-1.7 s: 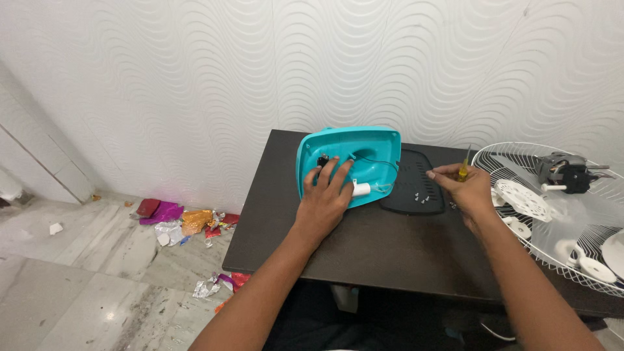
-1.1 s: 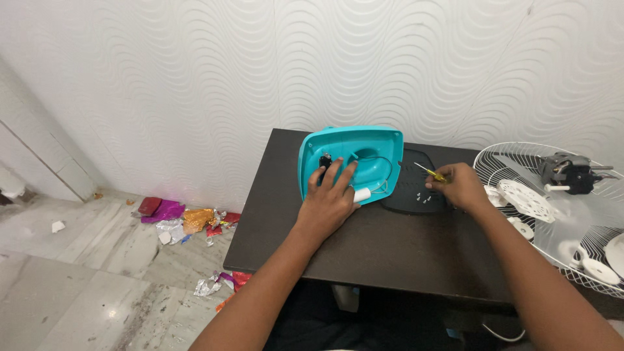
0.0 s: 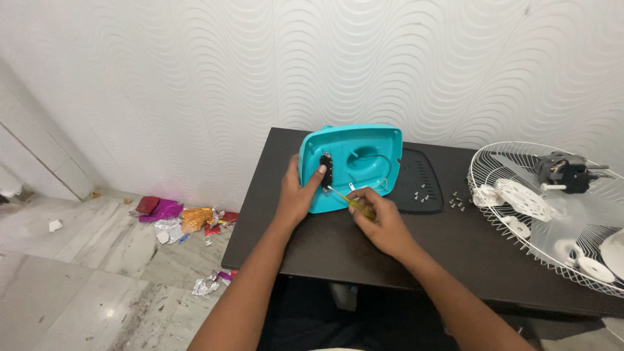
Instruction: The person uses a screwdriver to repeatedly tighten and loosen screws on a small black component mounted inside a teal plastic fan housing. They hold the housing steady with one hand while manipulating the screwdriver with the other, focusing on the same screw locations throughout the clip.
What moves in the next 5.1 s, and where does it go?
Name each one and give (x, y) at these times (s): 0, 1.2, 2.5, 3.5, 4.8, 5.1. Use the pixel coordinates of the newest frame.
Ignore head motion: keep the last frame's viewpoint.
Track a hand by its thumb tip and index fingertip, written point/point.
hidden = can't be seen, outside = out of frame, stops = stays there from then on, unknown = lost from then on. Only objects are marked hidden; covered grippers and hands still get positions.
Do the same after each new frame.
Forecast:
yellow-handled screwdriver: (355, 205) (352, 201) (340, 194) (336, 192) (340, 196) (340, 197)
right hand: (350, 210)/(349, 200) (346, 202)/(345, 195) (345, 201)/(339, 191) (337, 198)/(337, 192) stops

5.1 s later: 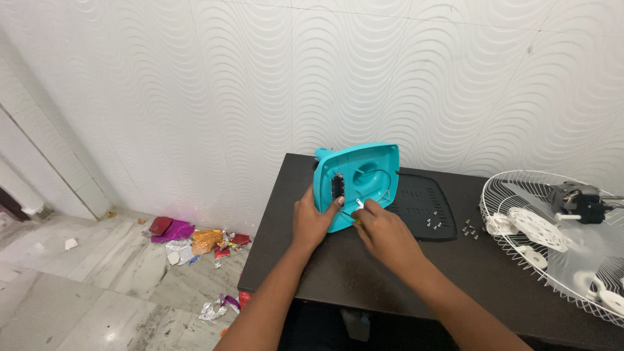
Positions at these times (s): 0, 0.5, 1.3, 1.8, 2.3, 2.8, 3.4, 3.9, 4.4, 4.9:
yellow-handled screwdriver: (355, 221) (356, 221) (354, 220) (354, 220) (363, 221) (355, 222) (346, 229) (353, 228) (360, 224) (437, 194)
small silver screw: hidden hidden hidden hidden hidden hidden hidden hidden (350, 206) (426, 201)
right hand: (353, 225)/(355, 218) (357, 226)/(356, 217) (354, 224)/(359, 221) (357, 227)/(361, 218) (350, 223)/(360, 215) (344, 219)/(347, 213) (345, 228)/(345, 217) (346, 226)/(350, 216) (353, 221)/(354, 208) (426, 203)/(429, 198)

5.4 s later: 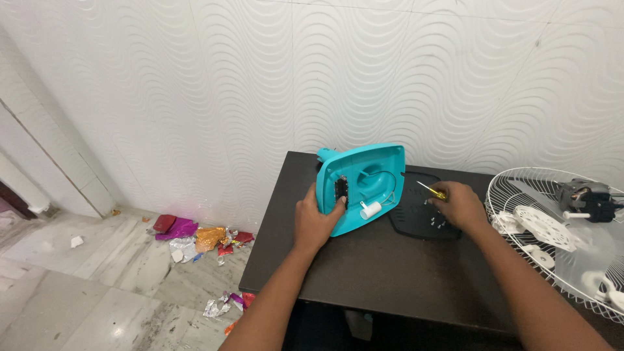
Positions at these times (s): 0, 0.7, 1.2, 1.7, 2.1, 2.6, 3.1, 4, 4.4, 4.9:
teal plastic fan housing: (361, 186) (342, 160) (342, 173) (343, 175) (333, 172) stops
yellow-handled screwdriver: (436, 193) (364, 205) (386, 194) (391, 198) (358, 220) (356, 219) (339, 206) stops
left hand: (345, 200)/(333, 195) (331, 191)/(329, 184) (323, 192)/(313, 181) (322, 198)/(311, 185) stops
right hand: (429, 199)/(432, 190) (353, 203)/(359, 195) (377, 194)/(385, 180) (383, 204)/(389, 184) (352, 220)/(348, 213) (348, 217)/(345, 209) (341, 212)/(354, 214) (351, 213)/(346, 209) (337, 210)/(358, 219) (341, 215)/(352, 214)

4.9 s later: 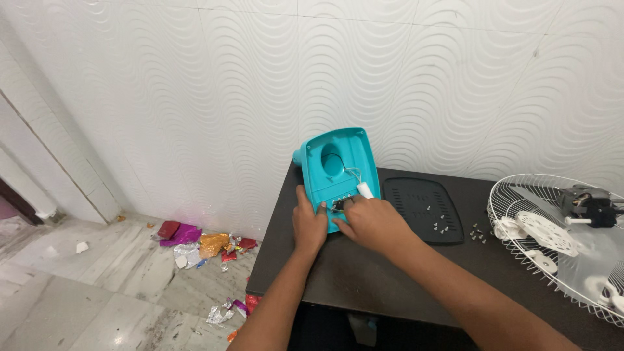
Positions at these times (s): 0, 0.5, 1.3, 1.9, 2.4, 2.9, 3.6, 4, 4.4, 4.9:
yellow-handled screwdriver: (341, 213) (341, 214) (342, 214) (340, 213) (341, 216) (345, 218) (343, 217) (347, 216) (366, 227) (365, 229)
left hand: (323, 202)/(311, 189) (323, 202)/(311, 189) (323, 203)/(311, 190) (323, 203)/(312, 191) (322, 203)/(311, 191) (327, 200)/(314, 189) (322, 197)/(314, 190) (322, 196)/(312, 186) (331, 202)/(324, 180) (335, 211)/(334, 211)
right hand: (345, 218)/(356, 218) (340, 219)/(353, 219) (342, 220)/(347, 210) (339, 217)/(352, 217) (344, 220)/(345, 216) (346, 222)/(346, 217) (342, 221)/(353, 219) (350, 226)/(348, 215) (364, 231)/(363, 221) (362, 233)/(362, 222)

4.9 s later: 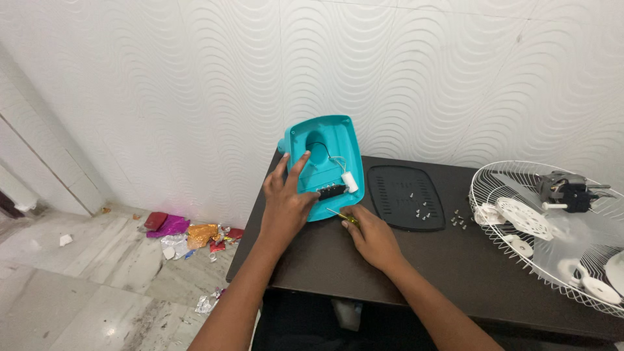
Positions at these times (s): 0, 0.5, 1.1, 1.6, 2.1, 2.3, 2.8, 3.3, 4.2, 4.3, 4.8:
yellow-handled screwdriver: (347, 218) (344, 219) (343, 220) (393, 210) (402, 201) (434, 175) (419, 185) (462, 189) (437, 219) (427, 225) (365, 221)
small silver screw: hidden hidden (318, 194) (372, 194) (383, 198) (420, 180) (420, 192) (423, 192) (430, 192) stops
left hand: (317, 201)/(316, 201) (319, 196)/(312, 193) (320, 193)/(308, 201) (371, 191)/(374, 212) (379, 193)/(379, 216) (381, 195)/(380, 207) (382, 198)/(380, 200) (379, 195)/(372, 173) (308, 175)/(277, 155) (305, 171)/(276, 153) (293, 174)/(305, 178)
right hand: (344, 223)/(344, 212) (343, 224)/(343, 214) (342, 226)/(342, 216) (379, 203)/(378, 197) (386, 202)/(384, 200) (421, 183)/(423, 179) (419, 193)/(420, 189) (449, 186)/(439, 184) (425, 219)/(419, 215) (416, 223)/(414, 218) (352, 221)/(354, 198)

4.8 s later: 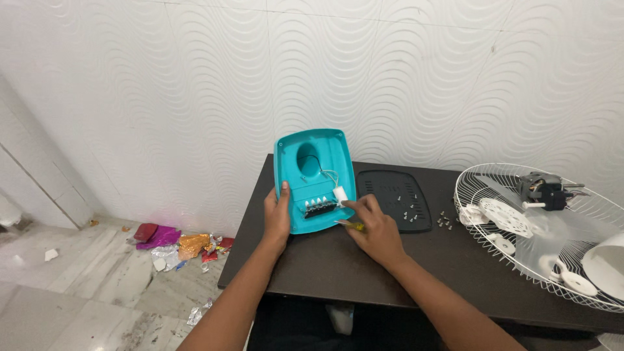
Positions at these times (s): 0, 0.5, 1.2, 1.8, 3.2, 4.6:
teal plastic fan housing: (315, 180) (326, 187) (326, 188) (323, 185) (328, 183) (319, 182)
yellow-handled screwdriver: (355, 226) (341, 232) (342, 230) (350, 218) (351, 223) (362, 212)
left hand: (284, 181)/(295, 185) (292, 185)/(306, 191) (317, 203)/(311, 194) (321, 211)/(309, 196) (321, 204)/(274, 167) (337, 218)/(334, 207)
right hand: (342, 226)/(344, 203) (334, 226)/(334, 209) (334, 226)/(332, 207) (346, 219)/(348, 202) (344, 220)/(354, 211) (353, 209)/(363, 182)

